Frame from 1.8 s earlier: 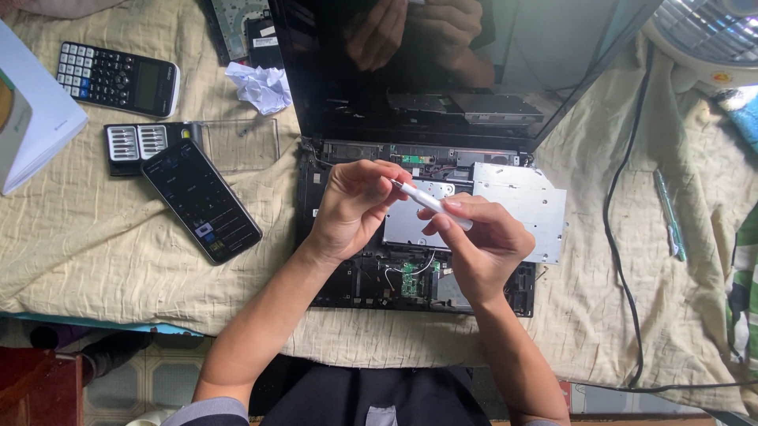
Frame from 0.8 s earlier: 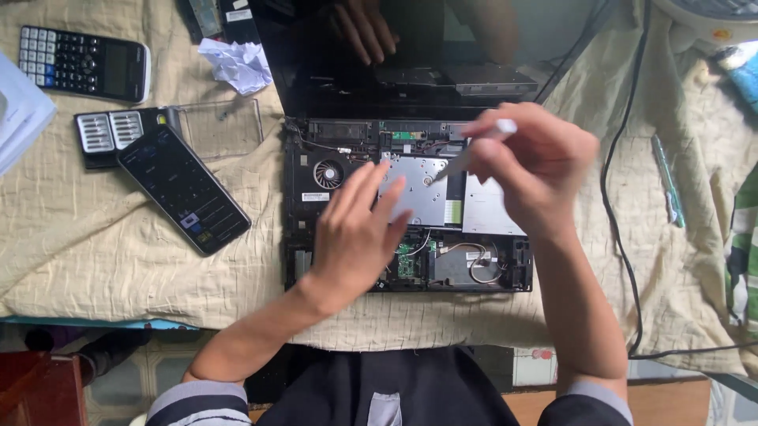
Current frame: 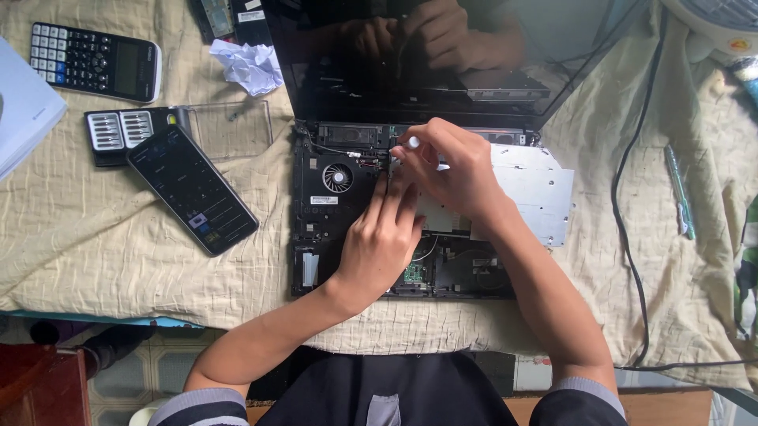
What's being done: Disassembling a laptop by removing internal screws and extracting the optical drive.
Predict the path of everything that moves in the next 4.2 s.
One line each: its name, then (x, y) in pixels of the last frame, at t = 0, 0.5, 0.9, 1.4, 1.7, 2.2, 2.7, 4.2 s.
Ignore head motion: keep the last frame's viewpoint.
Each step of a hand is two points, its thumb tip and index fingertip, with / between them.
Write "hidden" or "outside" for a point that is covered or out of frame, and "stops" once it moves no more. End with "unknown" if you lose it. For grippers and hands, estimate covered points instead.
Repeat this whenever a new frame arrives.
white precision screwdriver: (410, 144) (395, 143) (389, 143) (388, 143) (388, 145) (387, 147) stops
left hand: (419, 212)/(412, 185) (410, 209)/(411, 183) (406, 215)/(410, 184) (405, 215)/(408, 184) (404, 215)/(408, 183) (406, 219)/(408, 189) (403, 214)/(407, 184) (403, 202)/(407, 186)
right hand: (402, 144)/(402, 135) (394, 140)/(405, 139) (397, 133)/(390, 122) (398, 133)/(390, 121) (390, 142)/(393, 125) (391, 145)/(385, 122) (396, 149)/(401, 148) (396, 144)/(384, 131)

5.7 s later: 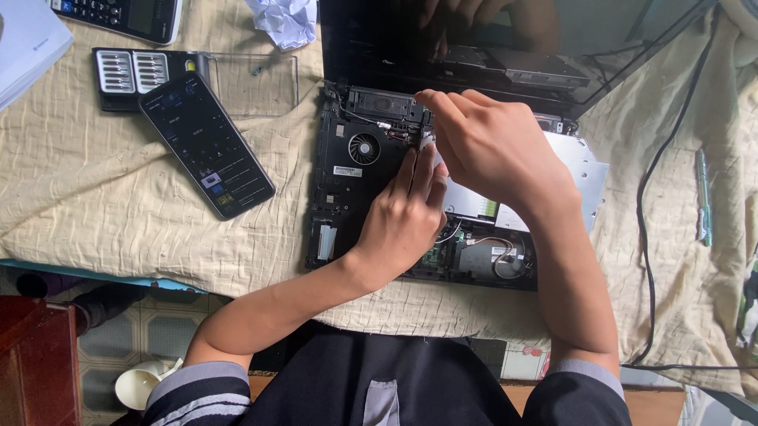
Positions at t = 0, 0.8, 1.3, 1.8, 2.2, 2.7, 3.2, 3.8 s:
white precision screwdriver: (428, 125) hidden hidden (449, 117) (448, 118) hidden hidden (441, 122)
left hand: (427, 202)/(433, 161) (425, 200)/(436, 160) (430, 149)/(433, 114) (449, 127)/(450, 116) (459, 145)/(457, 114) (449, 130)/(456, 116) (460, 133)/(449, 120) (462, 141)/(453, 123)
right hand: (440, 123)/(429, 90) (442, 111)/(435, 87) (397, 137)/(419, 60) (459, 126)/(455, 109) (455, 121)/(457, 112) (452, 122)/(459, 112) (442, 121)/(449, 102) (460, 123)/(453, 117)

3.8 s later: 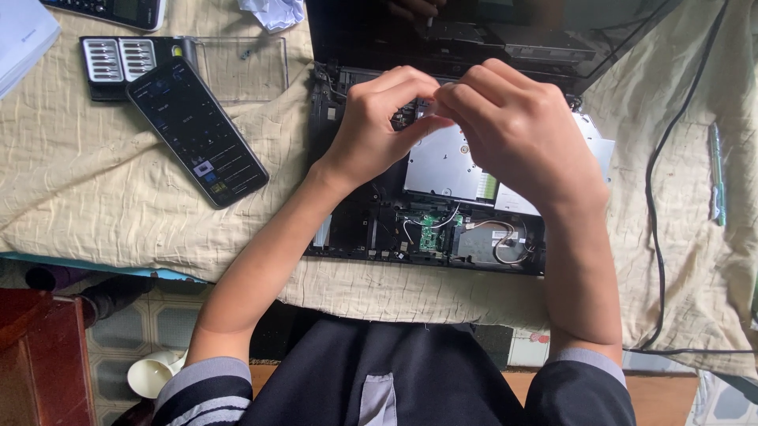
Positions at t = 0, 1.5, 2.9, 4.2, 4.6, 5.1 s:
white precision screwdriver: (432, 104) (438, 99) (443, 92) (465, 108) stops
left hand: (456, 124)/(446, 105) (437, 106)/(435, 107) (448, 141)/(447, 79) (428, 134)/(432, 111) (427, 130)/(425, 124) (428, 132)/(428, 125)
right hand: (452, 104)/(445, 98) (450, 101)/(453, 83) (434, 102)/(444, 91) (459, 117)/(466, 97) (460, 110)/(469, 90) (458, 110)/(465, 93)

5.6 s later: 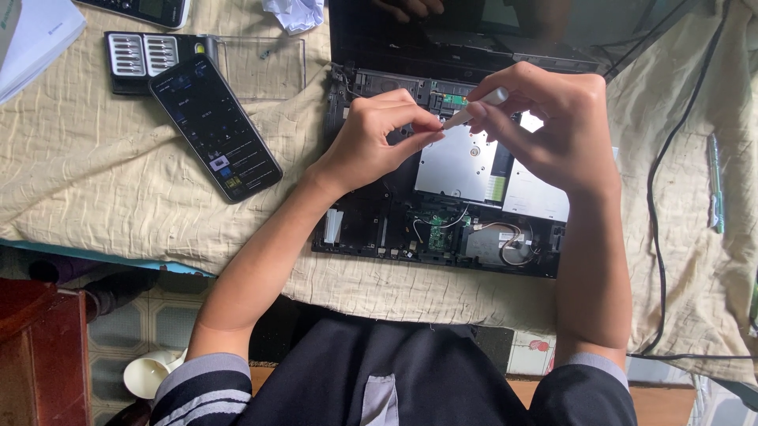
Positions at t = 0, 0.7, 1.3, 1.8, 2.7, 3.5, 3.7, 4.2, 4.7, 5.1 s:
white precision screwdriver: (474, 109) (477, 112) (481, 109) (476, 98) (458, 102) (460, 105) (480, 99) (480, 124) (463, 131) (457, 132)
left hand: (443, 137)/(442, 129) (437, 128)/(439, 123) (438, 130)/(437, 121) (432, 117)/(430, 112) (417, 101)/(416, 96) (429, 104)/(417, 80) (448, 135)/(414, 65) (452, 188)/(456, 110) (437, 190)/(452, 115) (435, 183)/(451, 115)
right hand: (468, 114)/(475, 97) (477, 113)/(482, 100) (480, 111)/(491, 92) (477, 93)/(484, 90) (455, 108)/(468, 98) (448, 111)/(470, 97) (470, 101)/(486, 94) (464, 122)/(467, 119) (451, 130)/(453, 127) (444, 138)/(451, 136)

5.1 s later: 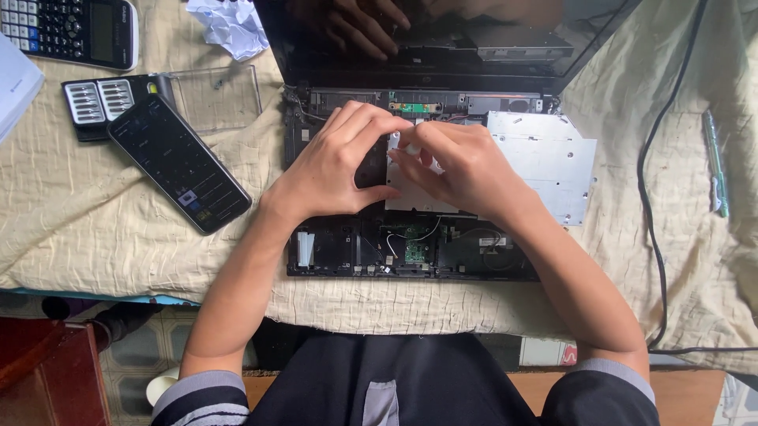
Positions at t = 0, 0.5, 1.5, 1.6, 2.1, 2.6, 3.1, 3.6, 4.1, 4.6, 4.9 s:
white precision screwdriver: (415, 147) (402, 158) (408, 147) (412, 151) (410, 145) (408, 146) (410, 145) stops
left hand: (405, 196)/(410, 127) (402, 168)/(401, 158) (388, 153)/(397, 141) (387, 156)/(394, 146) (388, 162)/(391, 152) (387, 160)/(393, 158) (385, 168)/(392, 149) (395, 165)/(386, 164) (393, 161)/(387, 163) stops
right hand: (402, 154)/(408, 152) (389, 155)/(403, 156) (412, 144)/(413, 145) (415, 145)/(418, 142) (416, 131)/(420, 127) (414, 128)/(419, 125) (420, 128)/(424, 122) (416, 131)/(423, 122) (421, 130)/(428, 126) stops

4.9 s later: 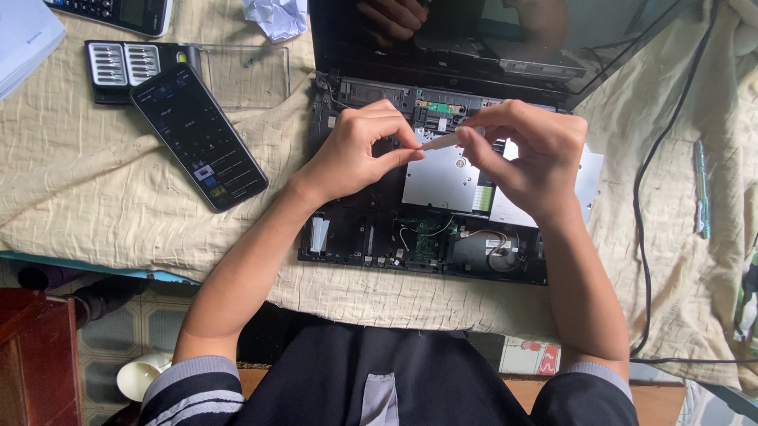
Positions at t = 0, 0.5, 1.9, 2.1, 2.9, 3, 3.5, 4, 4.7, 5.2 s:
white precision screwdriver: (450, 138) (451, 132) (440, 149) (439, 149) (433, 146) (432, 146) (437, 146) (425, 146) stops
left hand: (422, 151)/(414, 155) (421, 141)/(410, 145) (435, 192)/(434, 151) (435, 190)/(432, 152) (435, 156)/(430, 154) (432, 153)/(427, 154) (438, 167)/(439, 144) (424, 163)/(431, 144) (435, 173)/(441, 144) (416, 156)/(424, 152)
right hand: (461, 126)/(467, 121) (467, 119)/(474, 120) (439, 146)/(445, 143) (439, 146)/(445, 145) (440, 139)/(450, 142) (431, 142)/(439, 111) (427, 150)/(444, 142) (430, 150)/(434, 143) (425, 149)/(438, 149) (426, 156)/(433, 151)

